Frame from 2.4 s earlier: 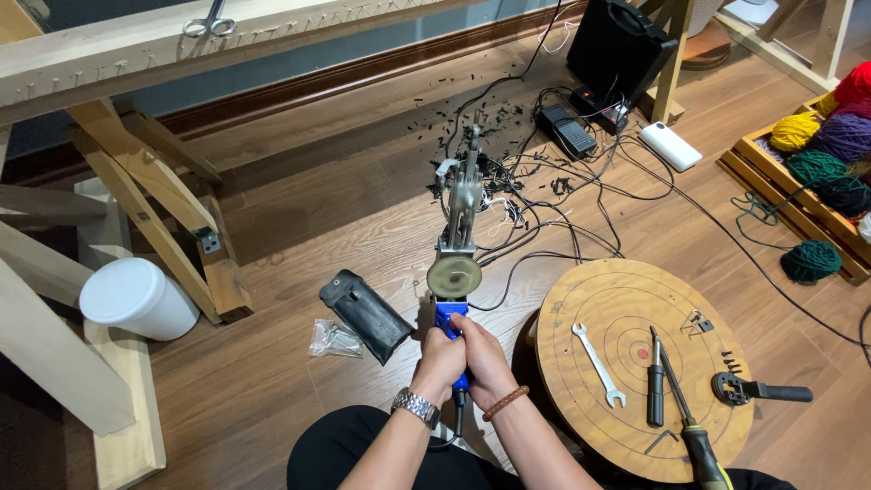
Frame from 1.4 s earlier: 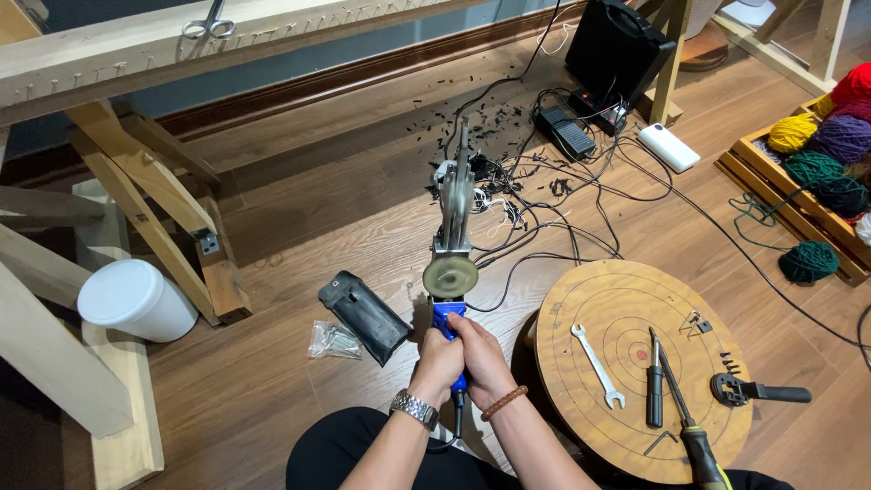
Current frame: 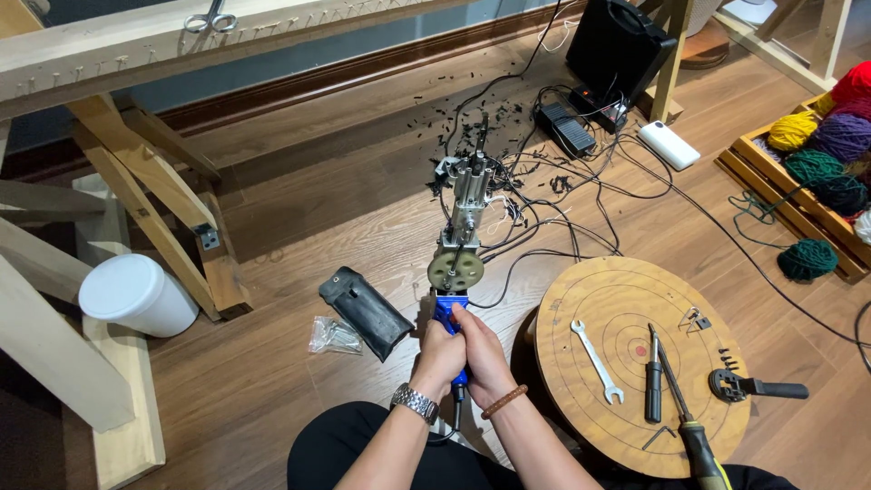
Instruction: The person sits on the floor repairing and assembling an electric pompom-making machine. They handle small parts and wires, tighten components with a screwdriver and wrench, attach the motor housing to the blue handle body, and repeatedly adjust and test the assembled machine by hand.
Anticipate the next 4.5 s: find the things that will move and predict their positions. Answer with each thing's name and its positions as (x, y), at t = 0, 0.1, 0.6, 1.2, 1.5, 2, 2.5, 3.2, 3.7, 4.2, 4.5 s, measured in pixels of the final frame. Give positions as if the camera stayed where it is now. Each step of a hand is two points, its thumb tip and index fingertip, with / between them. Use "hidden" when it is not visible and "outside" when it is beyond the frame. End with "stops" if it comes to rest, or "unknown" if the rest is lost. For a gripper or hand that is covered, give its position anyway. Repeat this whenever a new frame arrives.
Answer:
left hand: (503, 345)/(498, 351) (502, 346)/(497, 351) (503, 348)/(498, 354) (503, 350)/(498, 356) (504, 351)/(498, 358) (504, 351)/(497, 359) (505, 353)/(498, 361) (509, 358)/(502, 365) stops
right hand: (453, 308)/(446, 311) (454, 309)/(446, 311) (452, 312)/(448, 313) (451, 307)/(451, 305) (450, 308)/(449, 306) (451, 307)/(445, 309) (449, 310)/(443, 307) (451, 311)/(445, 310) (451, 311)/(444, 308) (452, 310)/(447, 303) (476, 312)/(481, 305)

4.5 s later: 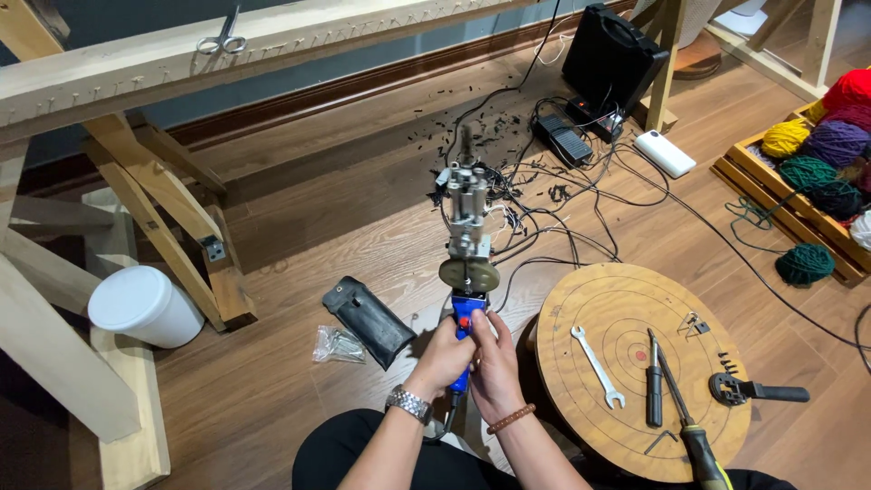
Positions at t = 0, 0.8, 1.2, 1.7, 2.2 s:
tufting gun machine with blue handle: (468, 263) (464, 322) (498, 314) (517, 292) (525, 304)
left hand: (510, 363)/(500, 372) (511, 419)/(521, 381) (525, 418)/(499, 403) (455, 324)/(460, 314) (481, 322)/(485, 311)
right hand: (478, 316)/(483, 310) (491, 397)/(485, 355) (528, 380)/(518, 351) (552, 343)/(509, 346) (562, 368)/(534, 383)

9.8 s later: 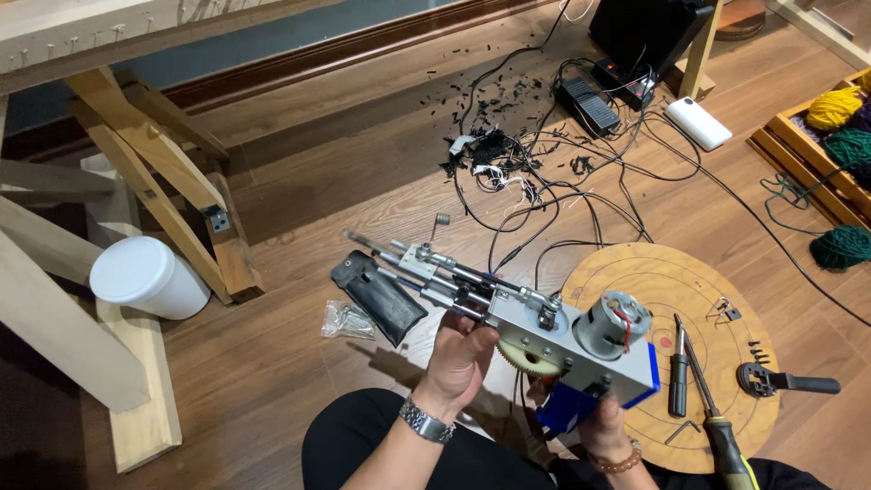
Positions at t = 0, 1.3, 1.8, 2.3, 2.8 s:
tufting gun machine with blue handle: (533, 327) (554, 320) (552, 318) (555, 322) (556, 325)
left hand: (497, 332)/(497, 332) (512, 330)/(489, 272) (512, 325)/(489, 267) (511, 329)/(475, 254) (513, 335)/(482, 259)
right hand: (607, 401)/(581, 357) (573, 386)/(562, 369) (568, 379)/(568, 357) (572, 381)/(566, 362) (573, 386)/(575, 361)

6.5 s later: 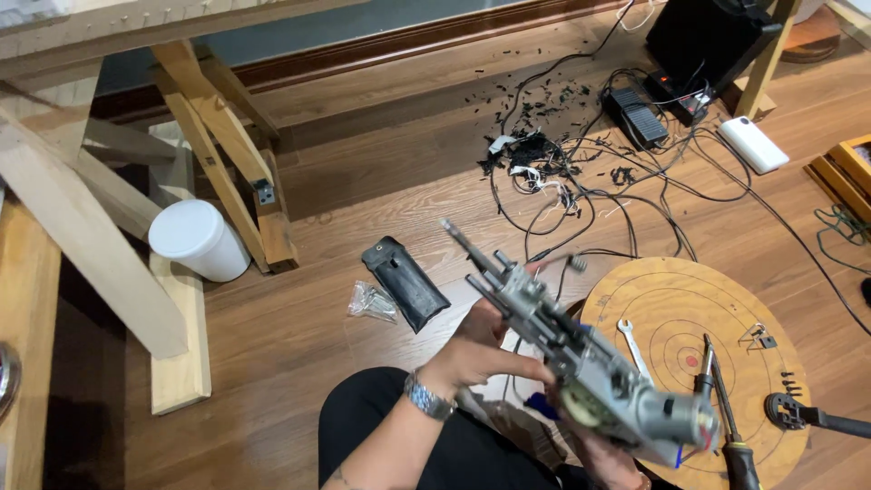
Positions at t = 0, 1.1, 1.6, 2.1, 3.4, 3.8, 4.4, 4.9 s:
tufting gun machine with blue handle: (585, 374) (707, 359) (702, 370) (688, 374) (767, 422) (735, 335) (767, 331) (795, 391)
left hand: (551, 379)/(552, 274) (801, 222)/(832, 192) (785, 227)/(805, 213) (838, 258)/(829, 205) outside/(819, 263) (795, 363)/(698, 248) (859, 421)/(740, 262) outside

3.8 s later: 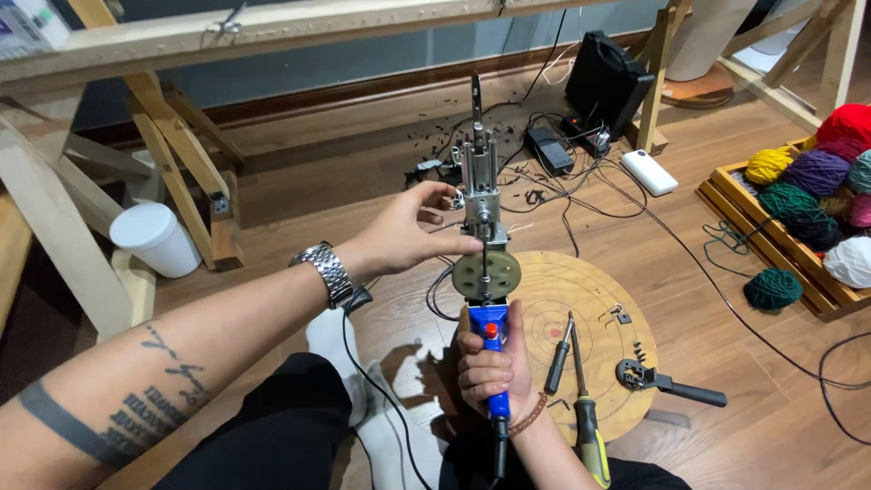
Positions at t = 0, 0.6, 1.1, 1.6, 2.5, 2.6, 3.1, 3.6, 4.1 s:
tufting gun machine with blue handle: (485, 255) (526, 262) (507, 283) (475, 295) (429, 268) (430, 261) (493, 273) (493, 280) (491, 281)
left hand: (476, 248)/(455, 193) (489, 270)/(457, 191) (511, 194)/(512, 141) (479, 173)/(488, 168) (419, 157)/(430, 150) (421, 153)/(433, 146) (507, 184)/(512, 173) (502, 201)/(516, 185) (501, 205)/(511, 191)
right hand: (518, 304)/(482, 344) (551, 309)/(502, 345) (529, 329)/(487, 379) (505, 341)/(467, 395) (461, 347)/(426, 370) (446, 356)/(447, 365) (472, 367)/(491, 360) (460, 305)/(520, 274) (457, 307)/(510, 280)

